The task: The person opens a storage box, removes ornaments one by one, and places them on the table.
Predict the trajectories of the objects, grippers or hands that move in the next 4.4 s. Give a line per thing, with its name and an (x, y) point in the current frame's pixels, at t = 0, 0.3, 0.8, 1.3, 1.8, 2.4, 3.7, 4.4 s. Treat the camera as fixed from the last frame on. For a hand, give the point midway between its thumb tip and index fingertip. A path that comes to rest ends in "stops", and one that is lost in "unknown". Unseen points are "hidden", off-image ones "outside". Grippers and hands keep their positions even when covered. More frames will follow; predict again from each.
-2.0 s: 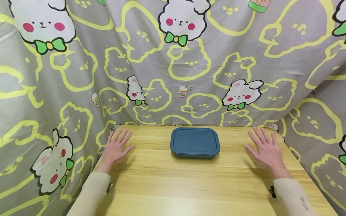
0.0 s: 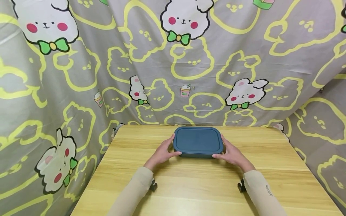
blue box lid: (198, 140) (199, 140) (199, 140) (198, 144) (197, 151) (197, 161) (198, 176) (198, 176)
right hand: (218, 145) (219, 144) (219, 145) (220, 149) (221, 157) (223, 168) (224, 184) (222, 184)

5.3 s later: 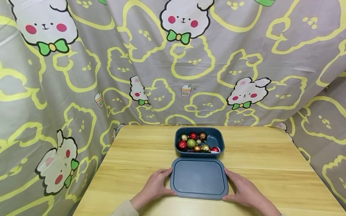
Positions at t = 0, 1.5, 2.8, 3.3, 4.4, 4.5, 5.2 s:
left hand: (175, 182) (175, 182) (181, 142) (184, 142) (186, 145) stops
right hand: (224, 185) (223, 186) (226, 136) (223, 134) stops

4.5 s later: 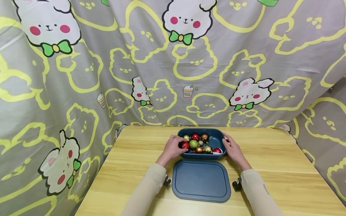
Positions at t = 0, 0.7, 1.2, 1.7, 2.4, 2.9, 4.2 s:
large red patterned ornament: (185, 146) (185, 146) (185, 145) (186, 145) (186, 143) (185, 142) (173, 137)
left hand: (188, 146) (189, 147) (189, 147) (190, 146) (189, 143) (189, 141) (175, 136)

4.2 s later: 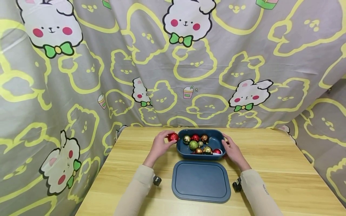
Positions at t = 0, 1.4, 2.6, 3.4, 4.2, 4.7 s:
large red patterned ornament: (173, 138) (156, 141) stops
left hand: (175, 137) (157, 141) (158, 141) (158, 142) (163, 137) (182, 138)

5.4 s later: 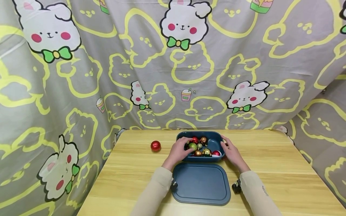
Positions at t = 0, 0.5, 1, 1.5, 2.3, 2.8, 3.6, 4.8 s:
green glitter ornament: (192, 147) (193, 147) (193, 148) (193, 149) (193, 148) (193, 145) (184, 140) (169, 141)
left hand: (194, 145) (196, 147) (197, 150) (196, 149) (196, 148) (196, 146) (185, 139) (171, 141)

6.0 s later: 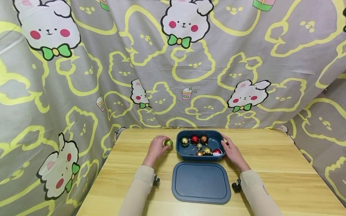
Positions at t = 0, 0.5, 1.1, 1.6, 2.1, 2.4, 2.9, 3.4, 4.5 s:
left hand: (170, 144) (169, 145) (168, 145) (168, 145) (168, 145) (169, 144) (170, 143) (181, 140) (198, 140)

